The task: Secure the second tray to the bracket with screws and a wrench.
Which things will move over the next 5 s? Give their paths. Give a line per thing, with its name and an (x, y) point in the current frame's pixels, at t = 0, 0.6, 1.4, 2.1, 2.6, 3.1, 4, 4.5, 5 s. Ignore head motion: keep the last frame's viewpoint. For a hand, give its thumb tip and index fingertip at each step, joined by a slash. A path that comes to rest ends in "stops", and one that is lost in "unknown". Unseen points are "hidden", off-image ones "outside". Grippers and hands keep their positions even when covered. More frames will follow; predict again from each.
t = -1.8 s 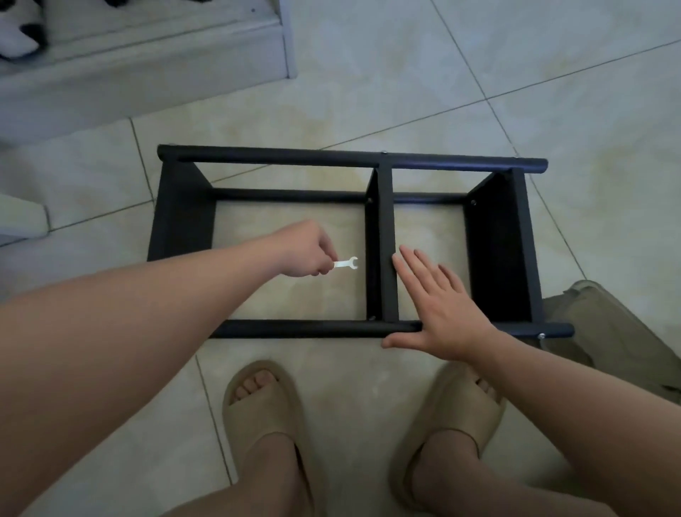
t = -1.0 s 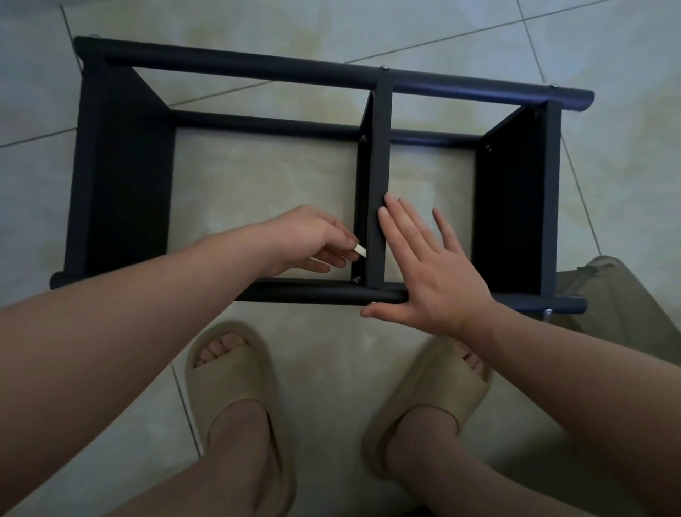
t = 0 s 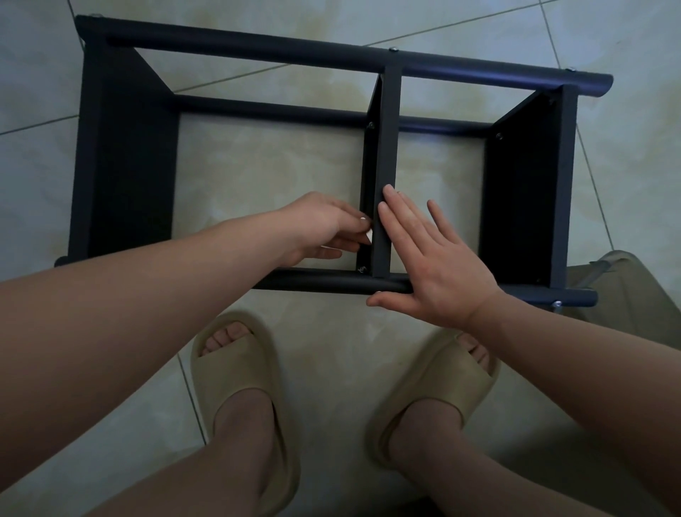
small silver wrench: (369, 235) (368, 237) (359, 243) (359, 260) (348, 246) (365, 234) (363, 235) stops
left hand: (369, 221)/(370, 223) (367, 224)/(365, 234) (350, 235)/(352, 244) (346, 264)/(347, 269) (338, 235)/(349, 238) (366, 220)/(365, 216) (362, 219)/(363, 221) (364, 216)/(365, 218) (357, 217)/(359, 225)

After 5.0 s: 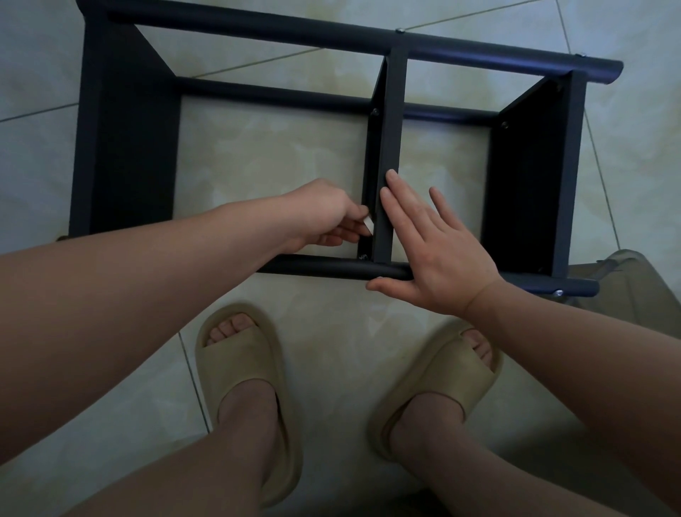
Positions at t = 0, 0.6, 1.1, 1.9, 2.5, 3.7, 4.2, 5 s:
small silver wrench: (368, 224) (361, 230) (358, 238) (354, 235) (350, 212) (358, 4) outside (276, 319)
black three-tray rack: (349, 156) (349, 156) (349, 156) (349, 156) (349, 156) (349, 175) (344, 175) (308, 244)
left hand: (365, 210)/(367, 219) (349, 219)/(355, 229) (343, 237)/(348, 245) (339, 238)/(342, 248) (339, 205)/(334, 202) (352, 3)/(336, 26) outside (251, 334)/(264, 310)
right hand: (368, 275)/(390, 188) (367, 275)/(389, 187) (367, 274)/(389, 187) (367, 274)/(388, 187) (365, 273)/(387, 186) (422, 76)/(424, 23) (465, 28)/(473, 8) (437, 362)/(449, 331)

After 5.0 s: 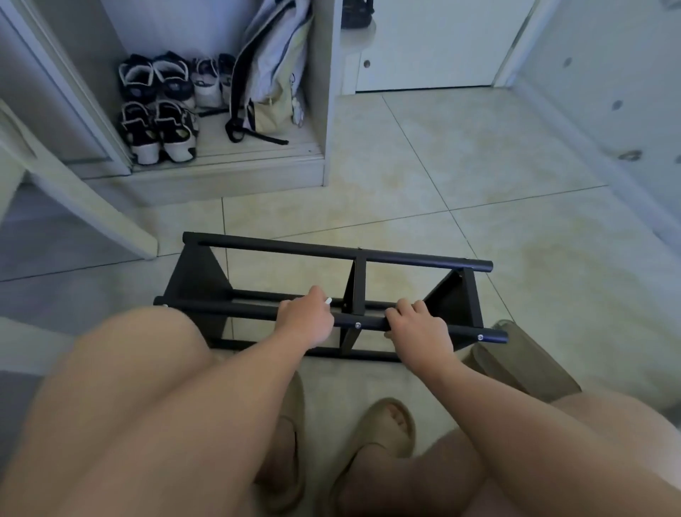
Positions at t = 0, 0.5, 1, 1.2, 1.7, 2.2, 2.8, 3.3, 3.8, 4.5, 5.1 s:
small silver wrench: (328, 301) (330, 334) (334, 316) (331, 313) (342, 323) (353, 322) (354, 320) (349, 335) (354, 329) (354, 332) (349, 338)
black three-tray rack: (333, 296) (341, 329) (335, 325) stops
left hand: (320, 302)/(322, 300) (322, 332)/(324, 335) (326, 318)/(329, 326) (332, 306)/(332, 311) (343, 317)/(339, 316) (351, 315)/(351, 315) (351, 310)/(354, 314) (347, 320)/(350, 325) (352, 319)/(354, 325) (351, 324)/(356, 329) (339, 333)/(345, 337)
right hand: (389, 328)/(393, 317) (386, 379)/(393, 358) (353, 364)/(367, 290) (352, 361)/(366, 291) (355, 364)/(371, 294) stops

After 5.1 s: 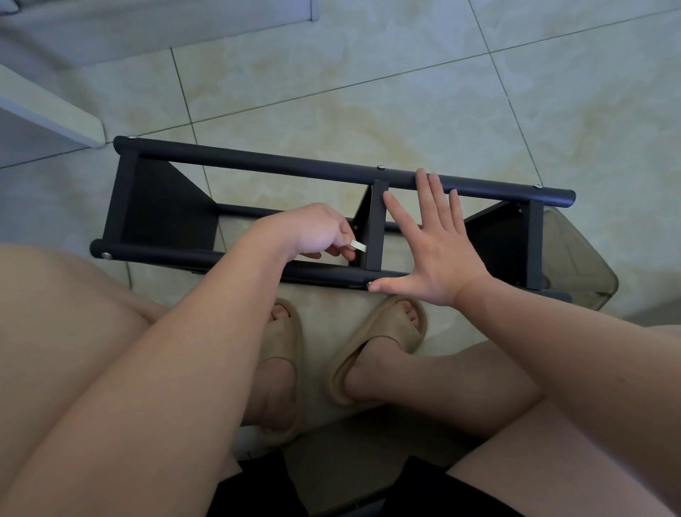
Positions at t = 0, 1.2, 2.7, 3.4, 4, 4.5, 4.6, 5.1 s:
small silver wrench: (358, 245) (345, 247) (362, 226) (364, 236) (359, 242) (354, 250) (354, 252) (353, 256)
left hand: (345, 238)/(353, 245) (332, 248)/(344, 250) (358, 211)/(363, 216) (361, 224)/(366, 231) (349, 231)/(359, 240) (341, 247)/(351, 257) (340, 250)/(350, 260) (335, 255)/(342, 260)

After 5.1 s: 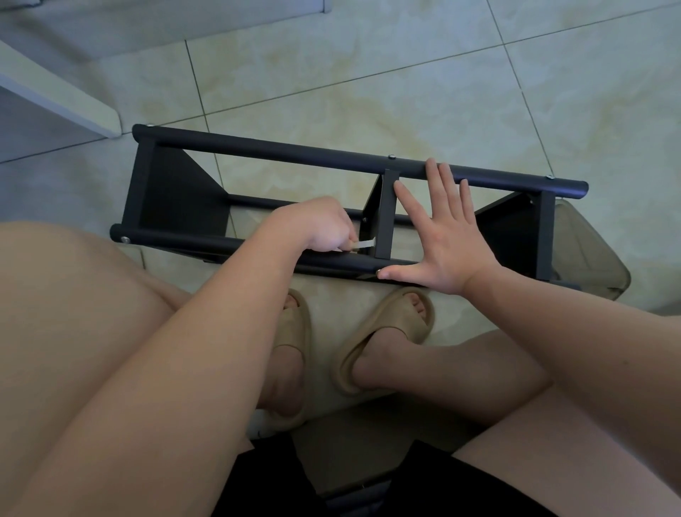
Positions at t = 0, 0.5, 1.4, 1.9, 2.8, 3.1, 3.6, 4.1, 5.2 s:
small silver wrench: (363, 244) (369, 226) (372, 215) (371, 220) (370, 228) (367, 233) (364, 242) (348, 228) hidden
left hand: (345, 243)/(352, 249) (366, 218)/(367, 226) (369, 200)/(371, 204) (368, 204)/(371, 208) (362, 214)/(368, 223) (355, 225)/(363, 231) (351, 242)/(360, 248) (329, 232)/(327, 242) unknown
right hand: (375, 268)/(399, 179) (376, 268)/(399, 181) (375, 268)/(400, 179) (376, 268)/(399, 179) (375, 268)/(399, 179) (376, 268)/(401, 179) (376, 269)/(400, 180) (377, 269)/(399, 180) (416, 152)/(419, 151)

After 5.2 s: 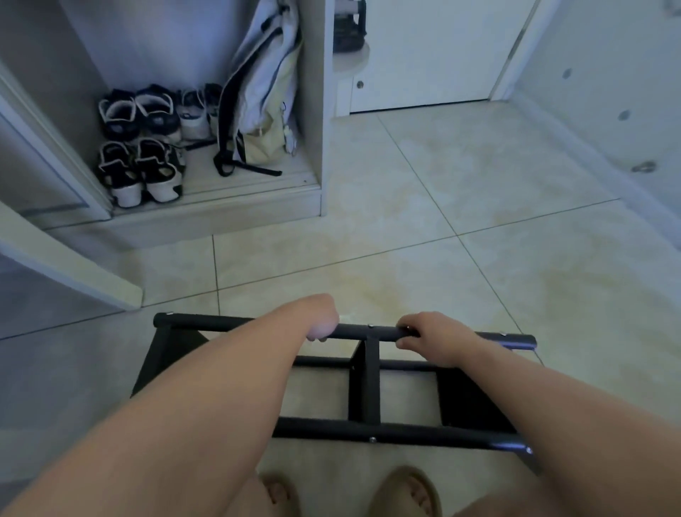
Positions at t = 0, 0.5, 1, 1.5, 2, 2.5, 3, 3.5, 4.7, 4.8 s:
small silver wrench: hidden hidden (328, 349) (332, 352) (336, 355) (345, 338) (347, 338) (345, 346) (337, 358) (336, 360)
black three-tray rack: (340, 382) (333, 339) (333, 317) (331, 310) stops
right hand: (398, 339)/(401, 338) (384, 334)/(379, 324) (369, 379)/(367, 372) (345, 393)/(355, 333) (339, 376)/(351, 325) stops

